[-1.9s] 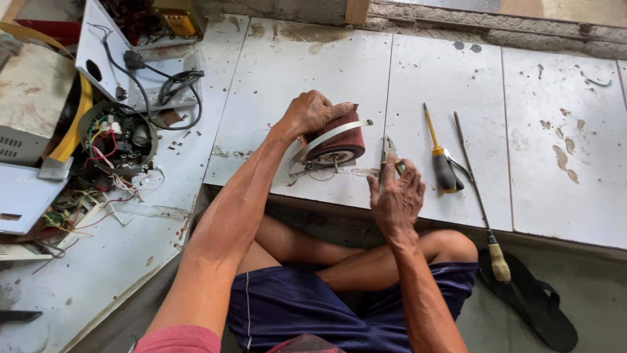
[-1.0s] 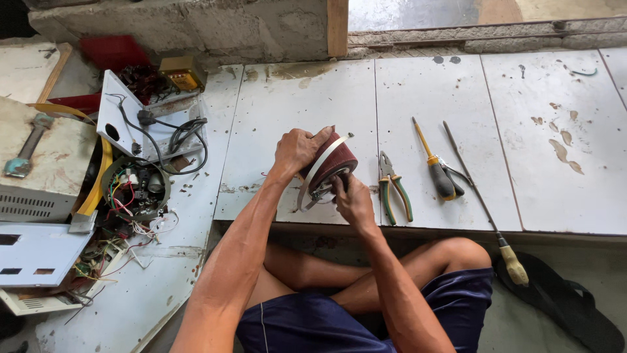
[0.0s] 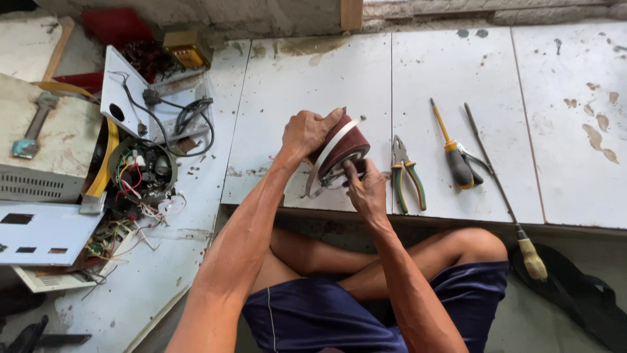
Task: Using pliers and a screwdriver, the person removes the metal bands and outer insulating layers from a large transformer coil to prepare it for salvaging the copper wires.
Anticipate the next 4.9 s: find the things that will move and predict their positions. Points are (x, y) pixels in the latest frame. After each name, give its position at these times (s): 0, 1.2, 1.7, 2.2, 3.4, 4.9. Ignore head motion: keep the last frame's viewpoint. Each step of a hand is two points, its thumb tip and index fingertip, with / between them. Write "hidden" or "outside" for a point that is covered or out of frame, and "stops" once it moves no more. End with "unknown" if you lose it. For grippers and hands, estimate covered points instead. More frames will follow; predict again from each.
reddish-brown transformer coil: (340, 149) (339, 146) (341, 148) (340, 147) (323, 146) (333, 144)
bent metal bracket with white strap: (330, 143) (330, 142) (332, 145) (331, 142) (318, 129) (327, 127)
long metal bolt: hidden hidden (347, 169) hidden (280, 105) hidden
left hand: (344, 113)/(331, 132) (341, 111)/(329, 132) (341, 110)/(329, 133) (342, 110)/(329, 133) (256, 92)/(259, 86) (103, 123)/(82, 115)
right hand: (345, 162)/(349, 166) (346, 164)/(344, 163) (363, 179)/(357, 173) (341, 163)/(345, 169) (335, 154)/(350, 132) (351, 159)/(361, 136)

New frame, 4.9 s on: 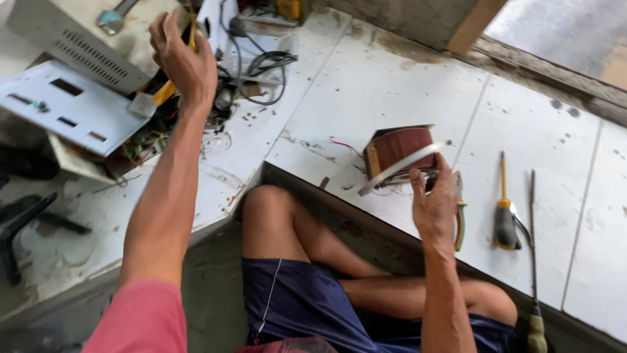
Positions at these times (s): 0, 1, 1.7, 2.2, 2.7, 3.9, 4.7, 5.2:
reddish-brown transformer coil: (402, 155) (400, 156) (401, 156) (399, 155) (407, 165) (459, 349) (357, 304) (338, 308)
bent metal bracket with white strap: (397, 135) (394, 142) (394, 142) (394, 142) (394, 142) (394, 142) (394, 142) (392, 153)
short red wire: (346, 146) (346, 146) (346, 146) (346, 146) (354, 158) (478, 267) (385, 247) (353, 250)
left hand: (200, 36)/(184, 19) (195, 61)/(197, 40) (392, 211)/(392, 183) (394, 165)/(371, 151) (416, 162)/(405, 154) outside/(460, 290) (358, 343)/(361, 276) (336, 341)/(335, 278)
right hand: (420, 177)/(438, 159) (392, 274)/(401, 251) (410, 172)/(444, 158) (434, 154)/(430, 145) (420, 158)/(427, 152) (419, 347)/(463, 328) (418, 231)/(419, 216) (417, 180)/(410, 175)

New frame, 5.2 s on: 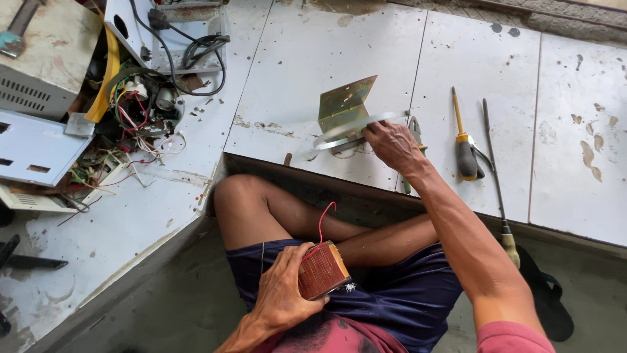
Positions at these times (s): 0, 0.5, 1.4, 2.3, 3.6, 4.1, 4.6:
reddish-brown transformer coil: (323, 271) (332, 253) (339, 246) (321, 236) (367, 110) (367, 124) (347, 130)
bent metal bracket with white strap: (347, 113) (348, 117) (353, 120) (347, 116) (472, 64) (404, 56) (360, 74)
short red wire: (323, 215) (332, 197) (337, 189) (319, 184) (383, 63) hidden hidden
left hand: (325, 300)/(313, 245) (335, 282)/(321, 226) (343, 274)/(327, 219) (329, 265)/(310, 211) (368, 134)/(364, 83) (380, 135)/(351, 91) (299, 103)/(284, 94)
right hand: (376, 134)/(368, 130) (378, 146)/(367, 143) (367, 115)/(365, 115) (366, 89)/(365, 85) (541, 24)/(538, 24) (461, 0)/(459, 3) (397, 21)/(394, 23)

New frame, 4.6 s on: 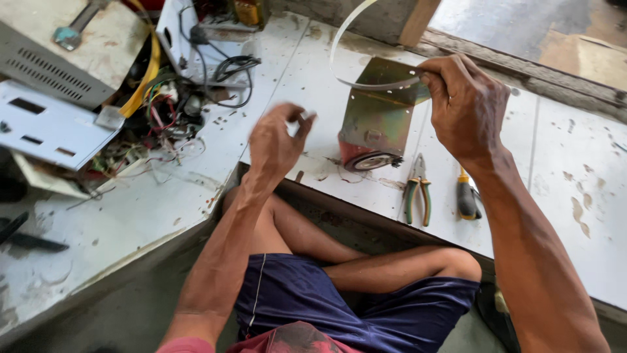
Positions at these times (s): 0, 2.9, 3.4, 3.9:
reddish-brown transformer coil: (364, 154) (357, 143) (363, 146) (368, 151)
bent metal bracket with white strap: (383, 106) (224, 40) stops
small black-handled wire cutters: (477, 199) (477, 199) (477, 199) (493, 207)
short red wire: hidden (390, 102) (406, 99) (369, 109)
left hand: (325, 123)/(311, 113) (234, 14)/outside (367, 127)/(374, 116) (365, 139)/(357, 129)
right hand: (424, 66)/(422, 67) (359, 129)/(373, 101) (361, 144)/(386, 96) (460, 180)/(466, 168)

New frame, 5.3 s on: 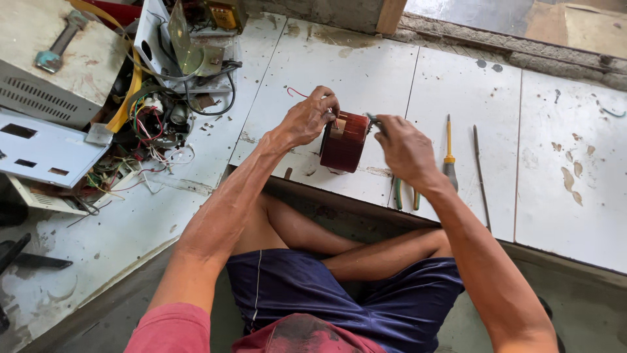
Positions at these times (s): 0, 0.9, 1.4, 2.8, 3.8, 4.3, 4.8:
small black-handled wire cutters: (374, 121) (342, 117) (342, 117) (355, 124) (408, 173) (372, 150) (376, 153)
short red wire: (298, 93) (286, 110) (285, 116) hidden hidden hidden hidden
left hand: (334, 115)/(339, 117) (332, 114)/(334, 116) (331, 113)/(333, 115) (274, 100)/(279, 91) (342, 118)/(324, 112) (335, 122)/(324, 112) (322, 147)/(314, 123)
right hand: (380, 134)/(377, 120) (351, 124)/(353, 124) (342, 119)/(357, 128) (338, 144)/(350, 113) (400, 171)/(410, 155) (352, 151)/(362, 135) (358, 153)/(365, 140)

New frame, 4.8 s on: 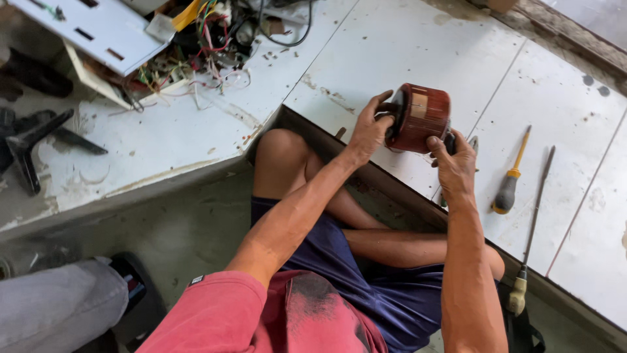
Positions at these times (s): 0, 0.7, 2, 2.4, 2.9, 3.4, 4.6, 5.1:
reddish-brown transformer coil: (419, 120) (424, 121) (438, 119) stops
small black-handled wire cutters: (450, 143) (485, 164) (498, 186) stops
long screwdriver with pale handle: (532, 233) (532, 233) (532, 233) (535, 244) (484, 241) (480, 229) (499, 197) (504, 186)
left hand: (395, 117)/(395, 88) (442, 110)/(408, 94) (453, 97)/(444, 90) (454, 97)/(445, 90) (455, 101)/(448, 92) (452, 102)/(446, 88) stops
right hand: (430, 136)/(440, 126) (486, 159)/(492, 151) (539, 259)/(568, 260) (530, 281)/(539, 275) (509, 287)/(518, 277) (512, 273)/(516, 260) (524, 224)/(534, 218) (533, 204)/(544, 212)

